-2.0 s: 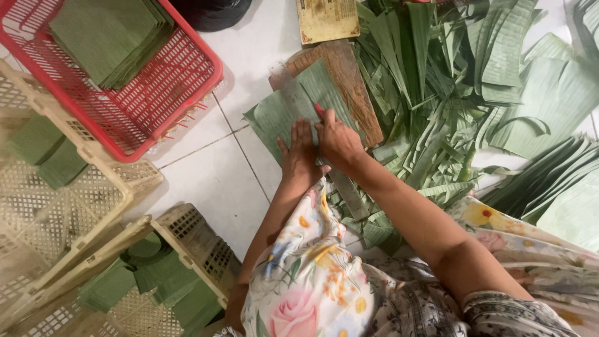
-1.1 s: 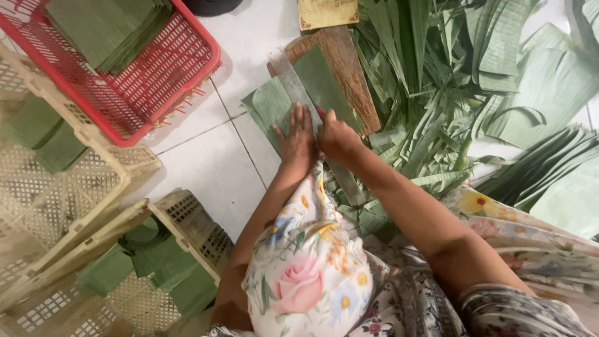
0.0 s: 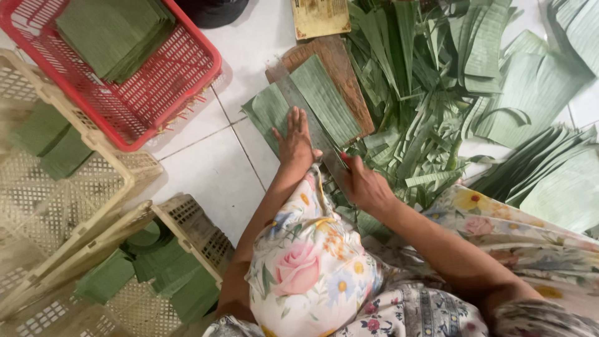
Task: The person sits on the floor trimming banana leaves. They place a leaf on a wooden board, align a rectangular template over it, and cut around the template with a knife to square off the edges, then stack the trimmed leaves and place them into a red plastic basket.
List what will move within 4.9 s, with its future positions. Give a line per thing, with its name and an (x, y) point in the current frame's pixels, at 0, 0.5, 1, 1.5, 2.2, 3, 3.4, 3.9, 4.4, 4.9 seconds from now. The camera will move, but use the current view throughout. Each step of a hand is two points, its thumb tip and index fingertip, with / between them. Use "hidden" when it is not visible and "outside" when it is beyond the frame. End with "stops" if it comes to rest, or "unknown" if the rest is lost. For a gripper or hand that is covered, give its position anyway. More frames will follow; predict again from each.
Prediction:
red utility knife: (344, 157) (310, 101) (305, 95) (328, 132) (371, 193) stops
stack of banana leaf sheets: (283, 112) (283, 113) (281, 116) (281, 115) (276, 120) (276, 125) (269, 129) (266, 139) (265, 140) (273, 126)
trimmed banana leaf strip stack: (326, 100) (326, 100) (326, 100) (326, 100) (326, 100) (313, 102) (319, 67) outside outside outside
left hand: (320, 152)/(301, 110) (321, 155)/(303, 113) (323, 156)/(303, 112) (317, 144)/(301, 109) (319, 153)/(298, 110) (312, 159)/(293, 117) (308, 164)/(290, 123) (303, 174)/(284, 132) (303, 176)/(283, 133) (311, 162)/(292, 117)
right hand: (344, 175)/(352, 164) (309, 114)/(321, 111) (303, 110)/(315, 107) (323, 147)/(335, 140) (361, 168)/(370, 170) (318, 125)/(336, 109) (343, 102)/(349, 83) outside outside (325, 172)/(337, 142)

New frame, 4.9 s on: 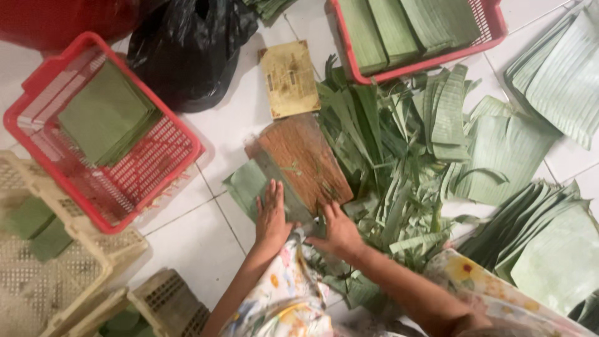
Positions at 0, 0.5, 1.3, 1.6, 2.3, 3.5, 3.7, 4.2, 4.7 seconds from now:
metal ruler: (292, 205) (354, 138) (354, 147) (354, 147) (354, 147) (298, 181) (301, 182) (305, 189) (304, 190)
stack of banana leaf sheets: (259, 191) (267, 186) (266, 186) (268, 188) (295, 158) (299, 161) stops
left hand: (299, 223)/(277, 182) (305, 220)/(281, 175) (302, 227)/(278, 183) (302, 228)/(281, 183) (327, 190)/(317, 150) (313, 182)/(300, 152) (314, 188)/(306, 159) (313, 191)/(306, 161) (316, 199)/(304, 162)
right hand: (312, 236)/(322, 204) (368, 185)/(375, 166) (294, 203)/(300, 194) (301, 203)/(301, 193) (346, 167)/(346, 159) (326, 215)/(334, 215) (325, 217)/(335, 213) (318, 160)/(308, 134) (315, 181)/(307, 129)

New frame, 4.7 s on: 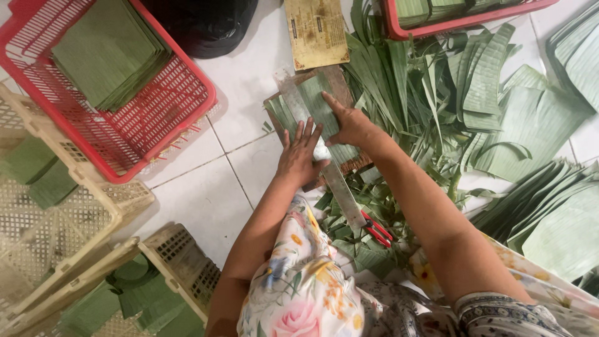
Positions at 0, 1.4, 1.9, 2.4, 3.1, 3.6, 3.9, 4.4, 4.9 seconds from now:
red utility knife: (376, 229) (376, 229) (376, 229) (376, 229) (376, 229) (376, 229) (373, 219) (397, 158) (363, 124)
left hand: (327, 164)/(319, 125) (328, 164)/(311, 123) (328, 164)/(312, 123) (328, 168)/(312, 123) (327, 178)/(311, 124) stops
right hand: (328, 146)/(325, 89) (326, 149)/(307, 108) (326, 147)/(308, 105) (326, 148)/(307, 105) (326, 146)/(312, 97) (372, 188)/(377, 182) (377, 230)/(385, 219) (385, 162)/(399, 156) (348, 144)/(362, 137)

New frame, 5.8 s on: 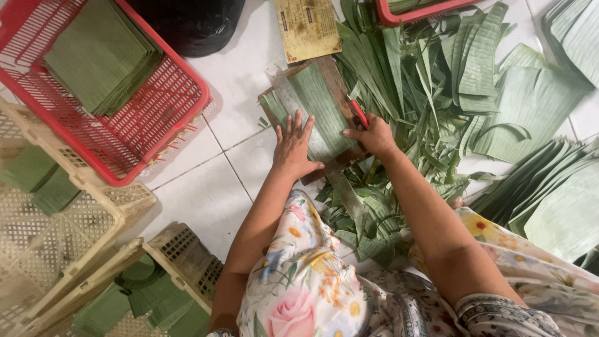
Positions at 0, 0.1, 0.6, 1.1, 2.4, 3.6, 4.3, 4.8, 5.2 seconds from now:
red utility knife: (359, 114) (359, 114) (361, 112) (379, 116) (306, 106) (332, 148) (307, 104) stops
stack of banana leaf sheets: (308, 114) (308, 115) (309, 113) (310, 113) (293, 117) (296, 117) (292, 117) stops
right hand: (345, 135)/(357, 127) (345, 135)/(357, 126) (346, 130)/(365, 117) (369, 131)/(381, 118) (302, 117)/(315, 113) (333, 163)/(343, 154) (306, 115)/(319, 111) stops

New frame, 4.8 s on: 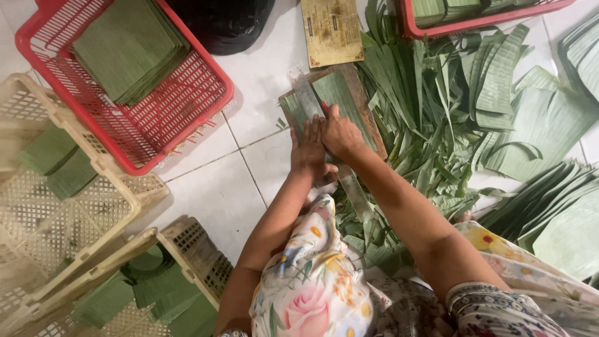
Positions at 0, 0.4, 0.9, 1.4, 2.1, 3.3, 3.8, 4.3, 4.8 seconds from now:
red utility knife: (325, 109) (324, 110) (360, 179) (387, 207) stops
metal ruler: (330, 150) (332, 150) (331, 147) (333, 149) (330, 156) (328, 154) (368, 114) (371, 111) (371, 111)
stack of banana leaf sheets: (305, 122) (304, 122) (306, 122) (307, 122) (302, 127) (305, 140) (310, 134) (311, 125) (283, 129)
trimmed banana leaf strip stack: (342, 109) (342, 109) (342, 109) (342, 109) (332, 107) outside stops
left hand: (335, 170)/(322, 120) (333, 169)/(321, 121) (333, 167)/(318, 117) (331, 167)/(318, 118) (324, 174)/(310, 124) (322, 183)/(310, 131) (325, 178)/(318, 122) (323, 168)/(306, 125) (272, 157)/(303, 136)
right hand: (321, 117)/(333, 116) (320, 120)/(332, 117) (360, 190)/(365, 181) (372, 150)/(379, 144) (343, 144)/(353, 123) (383, 143)/(383, 138) (373, 160)/(385, 145) (320, 152)/(339, 134) (301, 183)/(299, 150)

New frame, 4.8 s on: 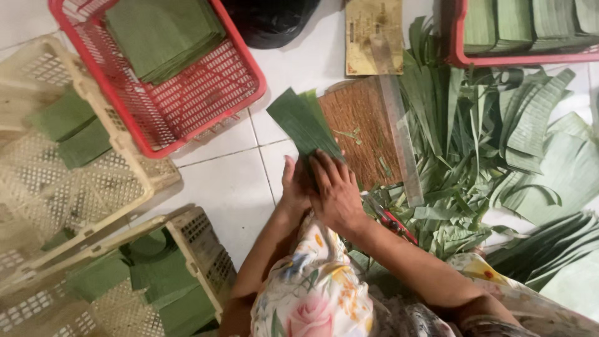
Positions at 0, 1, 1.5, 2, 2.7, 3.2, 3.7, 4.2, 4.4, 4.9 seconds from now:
stack of banana leaf sheets: (306, 134) (297, 127) (117, 273) (181, 305) (189, 306) hidden hidden hidden hidden hidden
bunch of curved banana leaf offcuts: (533, 122) (533, 122) (533, 122) (533, 122) (533, 122) (533, 122) (515, 119) (502, 97) (505, 97) (511, 109)
left hand: (291, 160)/(324, 143) (332, 154)/(320, 128) (135, 254)/(137, 246) (176, 295)/(163, 318) (197, 282)/(190, 327) unknown
right hand: (315, 191)/(319, 157) (320, 182)/(315, 143) (389, 149)/(389, 127) (415, 139)/(415, 126) (366, 176)/(366, 164) (525, 116)/(535, 109) (489, 114)/(512, 114) (466, 125)/(501, 111) (479, 125)/(508, 113) (483, 137)/(515, 123)

